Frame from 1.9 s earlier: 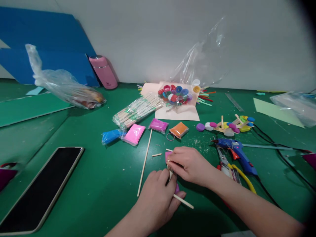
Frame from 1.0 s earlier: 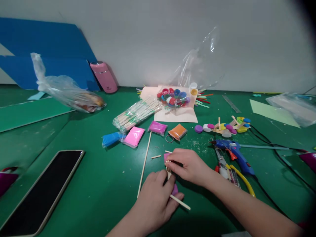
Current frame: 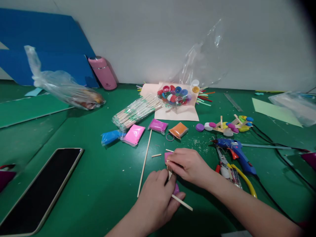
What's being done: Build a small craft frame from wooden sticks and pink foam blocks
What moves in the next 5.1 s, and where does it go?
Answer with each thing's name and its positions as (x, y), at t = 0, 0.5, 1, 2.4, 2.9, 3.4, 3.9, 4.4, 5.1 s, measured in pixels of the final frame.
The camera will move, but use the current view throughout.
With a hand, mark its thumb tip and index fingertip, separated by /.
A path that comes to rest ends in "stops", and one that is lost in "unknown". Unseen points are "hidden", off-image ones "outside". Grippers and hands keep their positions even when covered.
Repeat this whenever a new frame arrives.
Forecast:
wooden stick: (182, 202) (182, 202) (182, 202) (170, 180) (172, 181) (172, 182) (157, 168) (167, 154) (170, 146)
left hand: (180, 194)/(177, 182) (179, 194)/(177, 183) (179, 193)/(177, 182) (166, 167)/(168, 157) (166, 168)/(170, 156) (167, 169)/(170, 156) (156, 176)/(159, 160) (162, 158)/(164, 162) (167, 151)/(168, 161)
right hand: (168, 164)/(170, 168) (168, 164)/(169, 167) (168, 164)/(168, 168) (177, 165)/(171, 158) (176, 165)/(168, 159) (175, 166)/(168, 160) (187, 166)/(181, 156) (183, 159)/(177, 154) (179, 164)/(172, 157)

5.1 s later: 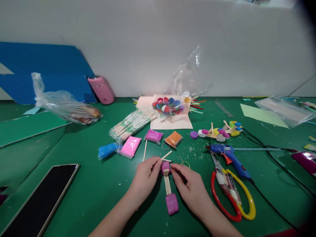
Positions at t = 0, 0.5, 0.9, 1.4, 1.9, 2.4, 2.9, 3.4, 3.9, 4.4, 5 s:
wooden stick: (165, 156) (164, 162) (167, 168) stops
left hand: (163, 161)/(164, 171) (159, 166)/(164, 165) (161, 172)/(165, 169) (161, 175)/(165, 170) stops
right hand: (175, 173)/(168, 167) (182, 166)/(178, 154) (178, 167)/(171, 164) (177, 167)/(171, 166) (177, 168)/(172, 167) (178, 169)/(172, 168) (178, 169)/(172, 167) (177, 171)/(171, 166) stops

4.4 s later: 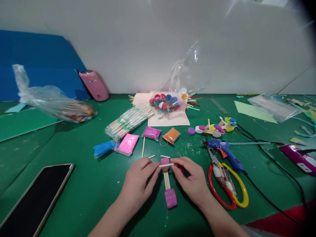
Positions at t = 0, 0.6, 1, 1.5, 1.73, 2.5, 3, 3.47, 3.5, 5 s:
right hand: (175, 168)/(169, 162) (175, 167)/(170, 162) (175, 167)/(170, 162) (175, 167)/(170, 162) (176, 168)/(170, 162) (182, 164)/(176, 158) (178, 167)/(173, 161) (180, 164)/(174, 161) (180, 164)/(174, 161) (175, 166)/(170, 164)

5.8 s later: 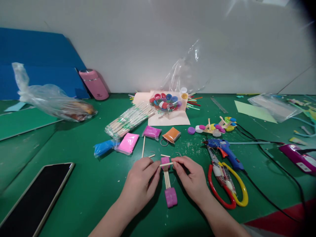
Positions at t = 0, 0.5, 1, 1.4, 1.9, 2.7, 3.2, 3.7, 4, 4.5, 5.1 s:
wooden stick: (166, 164) (166, 165) (167, 164) (167, 164) (166, 162) (165, 149) (160, 143) (160, 146) (163, 149) (167, 152) (170, 155)
red and yellow scissors: (224, 176) (224, 176) (224, 176) (224, 176) (224, 176) (223, 176) (227, 179) (192, 182) (189, 181) (188, 181) (191, 181)
left hand: (158, 170)/(163, 165) (157, 170)/(163, 164) (157, 170)/(164, 165) (157, 170)/(164, 165) (156, 169)/(162, 165) (160, 157)/(163, 159) (157, 150)/(160, 148) (155, 153)/(160, 154) (158, 157)/(164, 159) (160, 158)/(165, 165) (162, 162)/(167, 166)
right hand: (176, 165)/(171, 164) (176, 164)/(170, 164) (176, 165)/(171, 163) (181, 161)/(175, 157) (183, 161)/(177, 156) (228, 187)/(226, 170) (231, 200)/(222, 176) (202, 209)/(194, 167) (196, 210)/(190, 167) (191, 207)/(185, 168) (192, 190)/(190, 181)

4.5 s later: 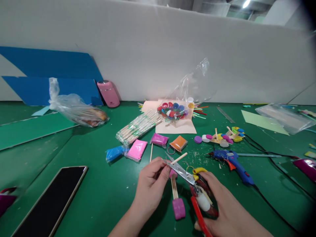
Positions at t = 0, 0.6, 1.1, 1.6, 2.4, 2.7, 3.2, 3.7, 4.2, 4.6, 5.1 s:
wooden stick: (177, 160) (181, 164) (178, 160) (178, 160) (177, 158) (177, 161) (177, 158) (176, 158) (175, 156) (170, 152) (184, 169)
red and yellow scissors: (198, 192) (202, 191) (201, 188) (202, 188) (201, 185) (202, 186) (202, 185) (200, 184) (198, 182) (218, 185) (234, 188)
left hand: (171, 167)/(176, 173) (173, 170)/(178, 174) (173, 167)/(175, 173) (173, 167)/(173, 173) (173, 166)/(172, 171) (173, 168)/(171, 174) (173, 166)/(171, 171) (172, 166)/(172, 172) (171, 164)/(170, 172) (165, 158)/(167, 166) (179, 175)/(180, 181)
right hand: (201, 219)/(194, 178) (202, 201)/(199, 192) (203, 199)/(200, 190) (204, 199)/(202, 191) (201, 193)/(201, 188) (201, 195)/(200, 188) (200, 191)/(201, 186) (201, 193)/(201, 188) (198, 192)/(197, 187) (215, 195)/(211, 178) (203, 181)/(195, 164)

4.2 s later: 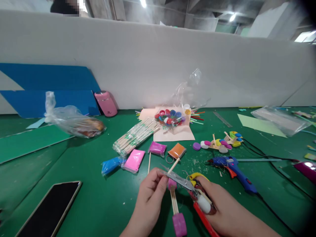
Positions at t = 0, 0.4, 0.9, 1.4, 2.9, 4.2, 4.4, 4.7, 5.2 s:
wooden stick: (173, 167) (168, 162) (183, 180) (177, 183) (188, 173) (183, 189) (183, 190) (183, 190) (185, 184)
red and yellow scissors: (198, 195) (220, 196) (236, 202) stops
left hand: (169, 176)/(169, 185) (162, 170)/(165, 179) (178, 187)/(180, 194) (177, 188)/(179, 195) (150, 167)/(151, 171) (183, 193)/(186, 201) (184, 195)/(187, 203) (184, 192)/(185, 200) (180, 187)/(183, 190)
right hand: (199, 205)/(198, 200) (218, 207)/(213, 189) (203, 193)/(194, 175) (184, 185)/(178, 182) (193, 172)/(188, 177) (182, 182)/(180, 188) (184, 182)/(182, 188) (182, 181)/(181, 188) (192, 182)/(187, 183)

